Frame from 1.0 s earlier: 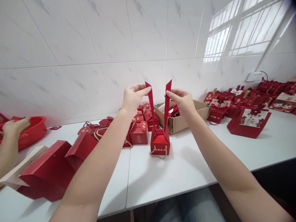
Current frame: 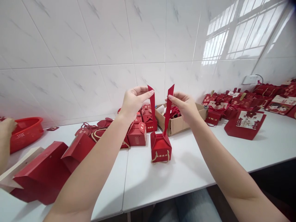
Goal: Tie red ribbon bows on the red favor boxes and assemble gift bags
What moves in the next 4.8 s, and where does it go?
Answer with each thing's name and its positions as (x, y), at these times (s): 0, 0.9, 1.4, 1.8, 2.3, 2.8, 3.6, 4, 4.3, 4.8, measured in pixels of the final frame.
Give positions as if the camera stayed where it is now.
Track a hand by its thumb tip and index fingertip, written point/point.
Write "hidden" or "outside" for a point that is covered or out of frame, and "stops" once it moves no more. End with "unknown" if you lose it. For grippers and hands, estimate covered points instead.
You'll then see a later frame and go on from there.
red satin ribbon: (167, 118) (166, 116) (160, 119) (162, 109) (160, 135) (160, 141) (166, 139) (169, 134) (165, 134) (163, 136)
left hand: (156, 91)/(153, 92) (165, 109)/(166, 104) (163, 114)/(165, 110) (154, 110)/(158, 108) (127, 138)/(126, 140) (124, 149)/(121, 153) (162, 141)/(163, 142) (164, 143)/(163, 143) (164, 131)/(161, 132) (163, 130)/(162, 132)
right hand: (169, 96)/(168, 98) (162, 102)/(162, 105) (165, 117)/(164, 120) (168, 109)/(163, 109) (193, 136)/(197, 142) (200, 143)/(204, 149) (169, 139)/(174, 147) (175, 137)/(171, 137) (166, 134)/(168, 133) (162, 137)/(161, 138)

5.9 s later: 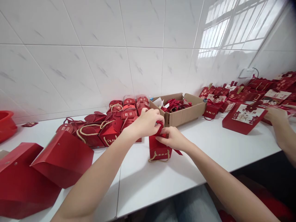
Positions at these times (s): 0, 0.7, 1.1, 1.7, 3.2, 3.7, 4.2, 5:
red satin ribbon: (160, 129) (160, 130) (159, 130) (158, 132) (158, 132) (160, 133) (157, 135) (156, 135)
left hand: (159, 125)/(162, 129) (159, 138)/(157, 132) (158, 134)/(153, 134) (157, 135)/(155, 134) (158, 135)/(158, 135) (154, 135)/(158, 134) (154, 136)/(157, 133) (152, 139)/(154, 138)
right hand: (158, 137)/(162, 143) (158, 136)/(160, 135) (158, 135)/(163, 132) (160, 135)/(159, 137) (160, 135)/(157, 137) (167, 128)/(165, 127) (156, 136)/(156, 134) (162, 136)/(154, 141)

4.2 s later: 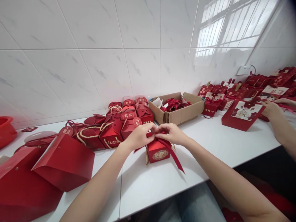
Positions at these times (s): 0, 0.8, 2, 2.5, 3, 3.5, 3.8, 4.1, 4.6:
left hand: (154, 135)/(156, 133) (152, 138)/(154, 137) (158, 130)/(154, 135) (160, 134)/(151, 134) (160, 133)/(150, 135) (160, 132)/(156, 133) (161, 132)/(156, 134) (158, 128)/(154, 134) (158, 128)/(154, 134)
right hand: (156, 136)/(155, 133) (162, 136)/(154, 141) (160, 135)/(159, 131) (162, 135)/(161, 136) (164, 133)/(162, 133) (164, 135)/(160, 132) (163, 132)/(161, 131) (164, 135)/(163, 132) (163, 137)/(161, 133)

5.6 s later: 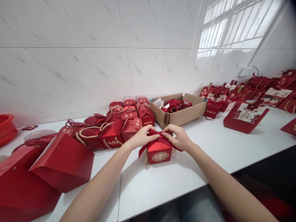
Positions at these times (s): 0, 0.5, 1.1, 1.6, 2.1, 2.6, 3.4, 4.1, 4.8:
left hand: (161, 135)/(157, 134) (161, 133)/(157, 135) (159, 131)/(157, 135) (160, 133)/(157, 135) (160, 137)/(157, 135) (162, 136)/(158, 136) (161, 134)/(157, 136) (159, 135)/(156, 135) (159, 143)/(157, 135)
right hand: (164, 134)/(164, 135) (167, 136)/(163, 136) (168, 136)/(161, 130) (168, 134)/(164, 131) (166, 135)/(163, 136) (161, 132)/(164, 137) (163, 133)/(159, 131) (163, 141)/(165, 141) (157, 139)/(167, 140)

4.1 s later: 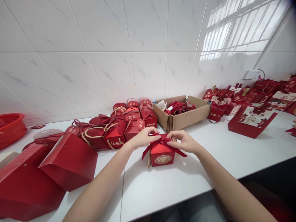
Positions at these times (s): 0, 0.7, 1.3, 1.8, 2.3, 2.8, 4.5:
small red favor box with rope handles: (162, 153) (163, 154) (164, 155) (164, 155) (165, 155) (165, 155) (189, 151)
red satin ribbon: (163, 139) (162, 139) (163, 138) (163, 138) (163, 139) (163, 139) (182, 140)
left hand: (162, 136)/(160, 136) (162, 145)/(160, 137) (163, 132)/(159, 136) (163, 133)/(159, 136) (164, 132)/(158, 140) (163, 135)/(158, 137) unknown
right hand: (167, 143)/(168, 143) (160, 141)/(171, 142) (162, 137)/(172, 140) (162, 139)/(172, 142) (162, 138)/(174, 142) (161, 139)/(172, 145) (192, 156)/(196, 130)

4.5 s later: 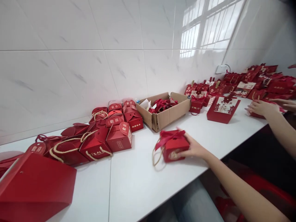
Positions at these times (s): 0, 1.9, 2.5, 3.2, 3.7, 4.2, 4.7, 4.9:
small red favor box with rope handles: (175, 147) (203, 111) stops
red satin ribbon: (168, 137) (202, 103) stops
plain red gift bag box: (37, 186) (94, 182) (151, 130) (147, 137) (150, 137) (157, 159) stops
white printed folded card: hidden hidden hidden hidden hidden hidden (157, 100) (163, 97)
right hand: (177, 152)/(179, 126) (196, 141)/(198, 135) (196, 139)/(197, 134) (158, 129)/(158, 128) (157, 100)/(155, 103) (158, 113)/(154, 111) (163, 94)/(164, 92) (166, 93)/(166, 87)

